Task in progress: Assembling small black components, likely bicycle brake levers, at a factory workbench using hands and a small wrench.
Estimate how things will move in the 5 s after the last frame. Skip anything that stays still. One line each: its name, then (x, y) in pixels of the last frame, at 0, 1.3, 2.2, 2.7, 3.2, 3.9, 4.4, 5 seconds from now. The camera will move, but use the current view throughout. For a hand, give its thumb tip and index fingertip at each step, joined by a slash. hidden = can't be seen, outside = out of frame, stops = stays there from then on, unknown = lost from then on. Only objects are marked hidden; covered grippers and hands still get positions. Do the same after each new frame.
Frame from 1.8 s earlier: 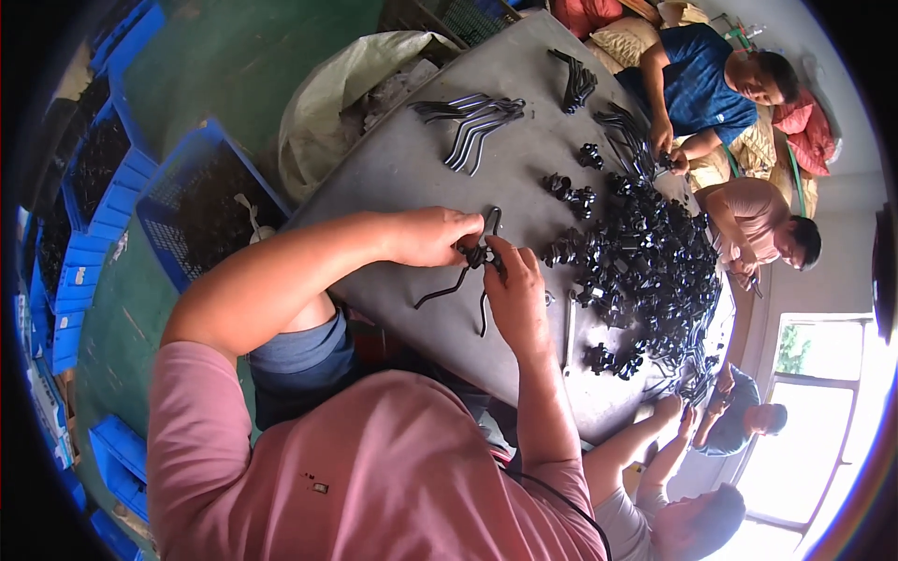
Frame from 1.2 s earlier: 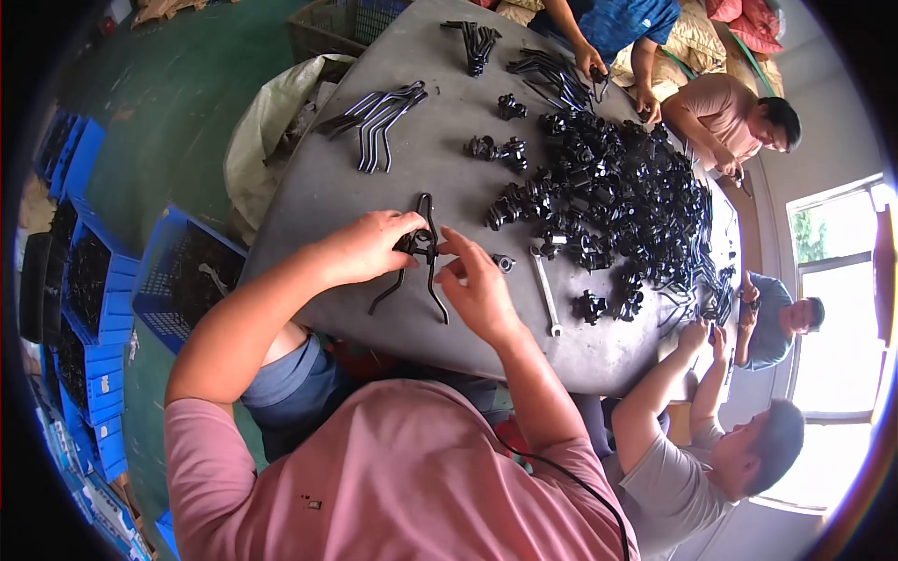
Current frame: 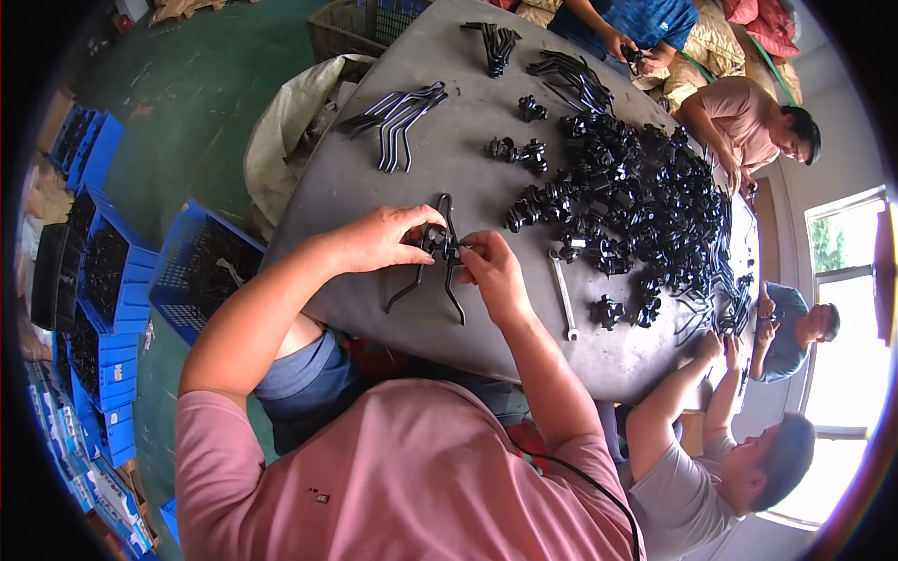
small black clamp plate: (514, 266) (514, 266) (505, 262) (516, 262) (524, 275) (447, 247) hidden hidden
small dark nut: hidden (497, 269) (497, 269) (497, 269) (497, 269) (497, 267) (498, 266) (455, 254)
left hand: (428, 261)/(441, 226) (424, 273)/(407, 247) (421, 228)/(403, 242) (426, 232)/(411, 246) (426, 235)/(413, 247) (428, 241)/(415, 256) (428, 236)/(414, 247) (430, 244)/(408, 252)
right hand: (462, 249)/(463, 242) (445, 282)/(456, 251) (517, 272)/(513, 251) (520, 267)/(519, 259) (522, 278)/(529, 262) (454, 261)/(467, 244) (498, 272)/(502, 259) (457, 262)/(463, 248)

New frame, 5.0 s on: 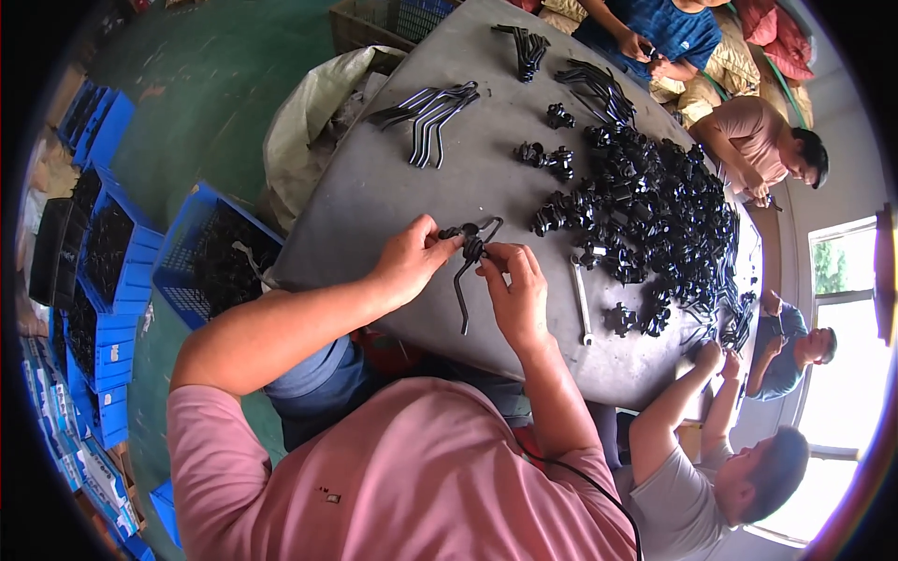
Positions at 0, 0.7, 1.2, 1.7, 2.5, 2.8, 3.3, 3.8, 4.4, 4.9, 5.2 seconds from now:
black bent wire frame: (467, 259) (468, 263) (467, 261) (468, 257) (473, 255) (472, 256) (474, 256) (474, 255) (490, 254) (359, 185) (194, 265)
black metal bolt clamp: (471, 243) (473, 246) (473, 244) (465, 245) (469, 240) (466, 242) (469, 242) (469, 242) (486, 242) (355, 172) (191, 253)
silver wrench: (582, 299) (582, 299) (582, 299) (582, 299) (556, 294) (509, 314) (539, 222) (524, 299) (554, 260) (563, 265) (564, 292)
left hand: (458, 243)/(434, 249) (460, 246)/(437, 251) (459, 243)/(437, 250) (455, 253)/(437, 246) (446, 262)/(438, 227) (445, 264)/(441, 228) (448, 267)/(442, 237) (450, 270)/(440, 237) (461, 267)/(452, 246) (348, 197)/(339, 176) (200, 259)/(187, 247)
right hand: (485, 262)/(492, 249) (504, 256)/(493, 270) (505, 252)/(495, 263) (489, 253)/(483, 271) (545, 293)/(553, 286) (504, 302)/(511, 296) (528, 223)/(527, 230) (513, 288)/(520, 283) (522, 259)/(522, 256) (557, 281)/(571, 283) (571, 310)/(584, 304)

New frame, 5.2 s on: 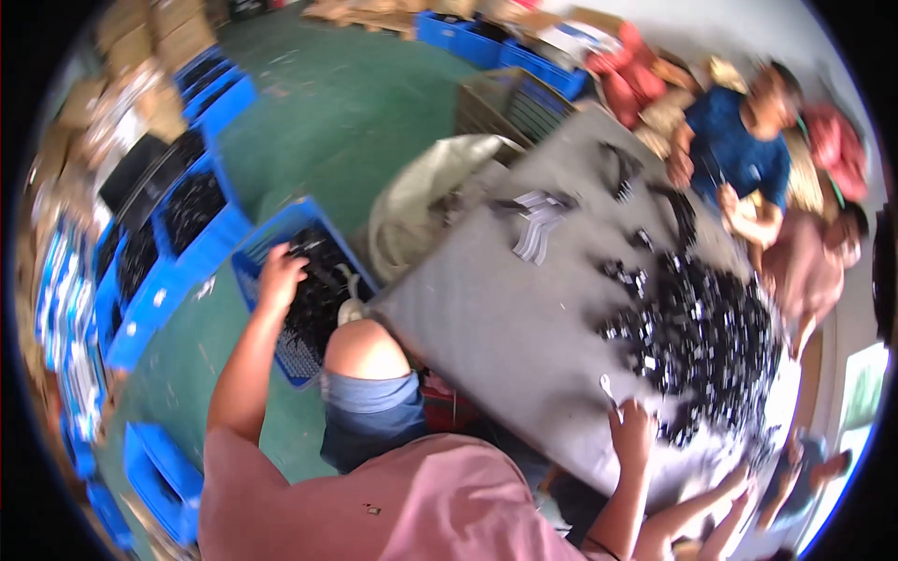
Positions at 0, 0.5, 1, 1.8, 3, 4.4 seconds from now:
silver wrench: (613, 398) (614, 393) (629, 414) stops
black bent wire frame: hidden hidden (550, 217) (553, 288) (510, 297) (510, 297)
black metal bolt clamp: hidden (618, 331) (618, 331) (578, 348) (574, 353) (570, 358)
left hand: (306, 261)/(297, 245) (502, 230)/(503, 209) (559, 213)/(559, 197) (569, 281)/(566, 245) (563, 352)/(574, 333) (558, 358)/(571, 339)
right hand: (614, 415)/(626, 413) (610, 400)/(616, 395) (601, 368)/(620, 349) (597, 347)/(591, 339) (585, 358)/(588, 364) (582, 367)/(583, 365)

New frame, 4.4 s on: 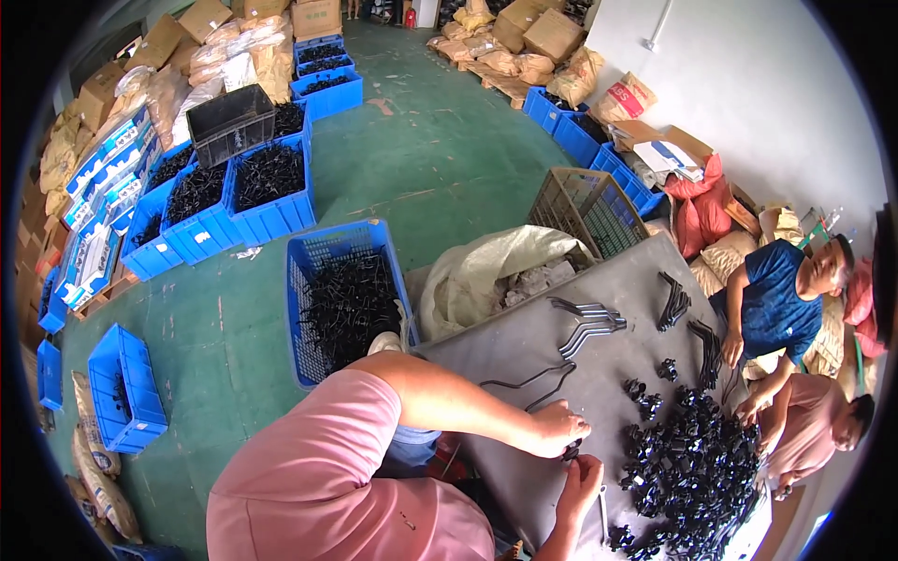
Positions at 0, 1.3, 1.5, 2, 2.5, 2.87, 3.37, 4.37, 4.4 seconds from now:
black bent wire frame: (537, 384) (537, 384) (537, 384) (538, 384) (553, 417) stops
black metal bolt clamp: (572, 450) (580, 446) (576, 441) (573, 435) (581, 428) (566, 418) (562, 412) (567, 409) (569, 409)
left hand: (560, 447)/(577, 435) (559, 442)/(579, 429) (555, 440)/(577, 425) (532, 382)/(535, 359) (540, 419)/(542, 405) (548, 411)/(576, 401) (540, 415)/(551, 399) (541, 420)/(558, 401) (543, 420)/(561, 400)
right hand: (578, 461)/(580, 460) (567, 458)/(587, 437) (572, 465)/(590, 447) (565, 445)/(588, 427) (579, 443)/(593, 427) (567, 436)/(582, 416) (562, 426)/(575, 407) stops

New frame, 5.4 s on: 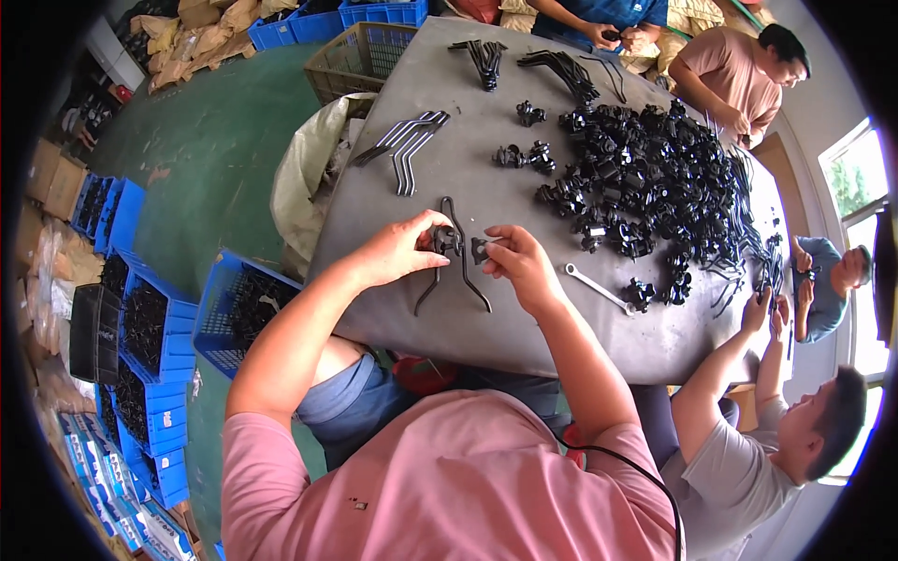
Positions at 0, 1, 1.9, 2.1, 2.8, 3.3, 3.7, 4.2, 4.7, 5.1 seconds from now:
black bent wire frame: (450, 257) (449, 257) (448, 246) (449, 243) (447, 247) (458, 261) (457, 262) (459, 259) (469, 266) (471, 268)
black metal bolt clamp: (445, 240) (444, 238) (448, 242) (449, 238) (440, 226) (460, 241) (458, 244) (459, 239) (468, 245) (469, 248)
small black clamp plate: (529, 266) (529, 266) (529, 266) (529, 266) (506, 266) (473, 244) (467, 247) hidden hidden hidden
small dark nut: (527, 248) (527, 248) (527, 248) (527, 248) (527, 248) (527, 248) (527, 248) (526, 248) (481, 248) (480, 254)
left hand: (444, 264)/(447, 230) (446, 262)/(449, 225) (441, 281)/(421, 253) (440, 272)/(424, 242) (437, 237)/(419, 234) (446, 245)/(440, 251) (447, 247)/(440, 256) (447, 243)/(441, 250) (454, 248)/(445, 254) (456, 253)/(445, 254)
right hand: (492, 246)/(489, 239) (456, 239)/(470, 235) (463, 275)/(471, 243) (474, 276)/(484, 244) (506, 269)/(508, 262) (476, 255)/(484, 236) (469, 257)/(478, 241) (526, 257)/(533, 243) (483, 259)/(487, 245) (480, 259)/(492, 257)

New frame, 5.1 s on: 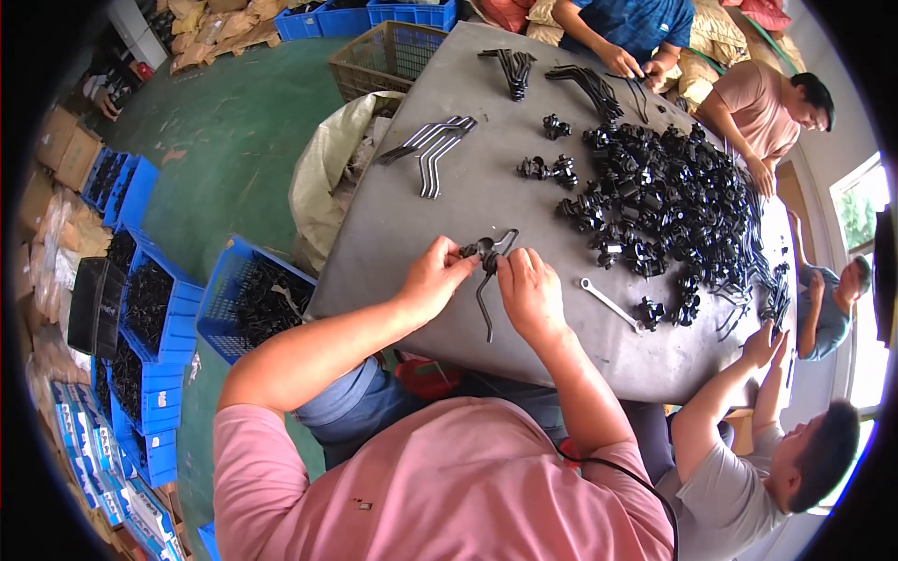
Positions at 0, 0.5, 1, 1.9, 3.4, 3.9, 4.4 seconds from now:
silver wrench: (612, 306) (612, 306) (612, 306) (604, 300) (555, 224) (553, 266) (574, 244)
black bent wire frame: (487, 273) (481, 266) (496, 266) (488, 265) (494, 265) (496, 263) (460, 255)
black metal bolt clamp: (487, 254) (483, 246) (492, 247) (484, 250) (488, 252) (492, 250) (455, 232)
left hand: (474, 258)/(463, 258) (472, 252)/(461, 257) (484, 252)/(468, 252) (475, 261)/(460, 244) (474, 276)/(463, 251) (474, 274)/(464, 247) (433, 249)/(431, 226)
right hand: (498, 266)/(509, 264) (495, 264)/(504, 273) (511, 253)/(519, 261) (605, 311)/(608, 293) (556, 218)/(548, 227) (537, 260)/(536, 254) (566, 238)/(571, 249)

